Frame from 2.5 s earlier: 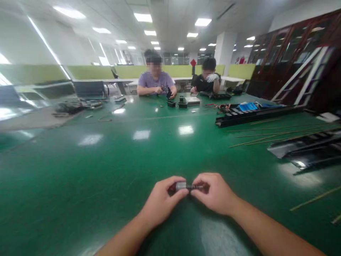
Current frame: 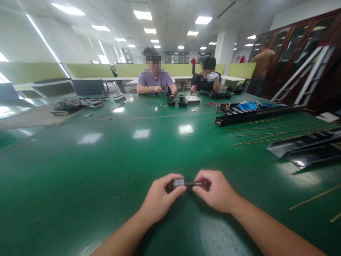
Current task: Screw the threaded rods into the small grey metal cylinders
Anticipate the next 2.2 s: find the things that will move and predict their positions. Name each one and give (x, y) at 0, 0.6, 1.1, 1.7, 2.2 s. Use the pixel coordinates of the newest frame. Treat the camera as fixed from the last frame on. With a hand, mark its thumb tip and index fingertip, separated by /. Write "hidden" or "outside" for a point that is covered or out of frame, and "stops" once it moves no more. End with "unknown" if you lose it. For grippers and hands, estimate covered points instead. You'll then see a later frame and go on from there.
grey metal cylinder with threaded rod: (184, 183) (183, 183) (183, 182) (182, 180) (177, 176)
left hand: (185, 186)/(185, 181) (184, 185)/(184, 180) (184, 185)/(184, 181) (183, 182)/(183, 179) (179, 177)/(177, 171)
right hand: (195, 189)/(197, 189) (195, 189)/(197, 189) (195, 188)/(197, 188) (197, 184)/(198, 184) (199, 171)/(200, 175)

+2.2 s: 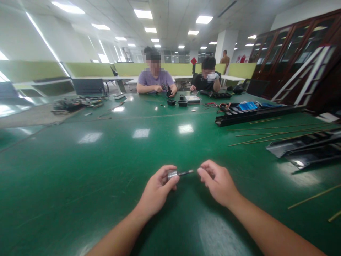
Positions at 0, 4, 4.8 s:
grey metal cylinder with threaded rod: hidden (103, 214) (178, 183)
left hand: (179, 177)/(177, 170) (127, 216)/(123, 193) (179, 191)/(178, 181)
right hand: (199, 170)/(199, 174) (188, 244)/(176, 220) (195, 190)/(189, 177)

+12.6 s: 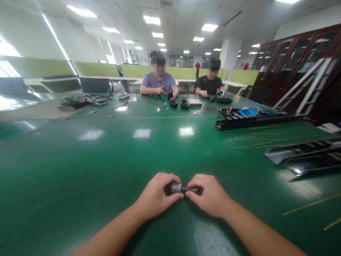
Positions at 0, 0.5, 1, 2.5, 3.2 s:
left hand: (181, 195)/(180, 186) (180, 195)/(180, 186) (180, 195)/(179, 186) (178, 191)/(177, 183) (178, 188)/(176, 181)
right hand: (188, 193)/(188, 194) (188, 192)/(187, 194) (188, 192)/(188, 194) (191, 190)/(189, 192) (192, 187)/(192, 189)

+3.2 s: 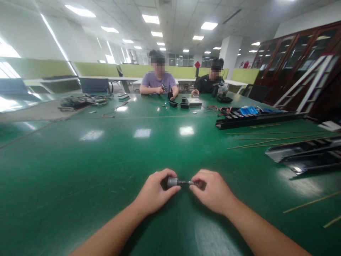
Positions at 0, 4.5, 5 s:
right hand: (192, 186)/(192, 188) outside/(169, 236) (182, 221)/(176, 209)

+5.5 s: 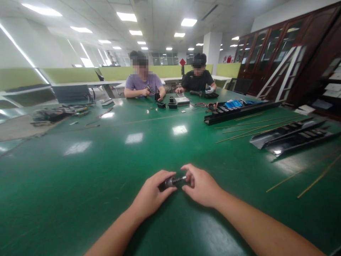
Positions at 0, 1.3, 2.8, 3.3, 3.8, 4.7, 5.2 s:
left hand: (175, 187)/(177, 176) (175, 190)/(176, 182) stops
right hand: (186, 188)/(181, 171) (182, 190)/(178, 186) stops

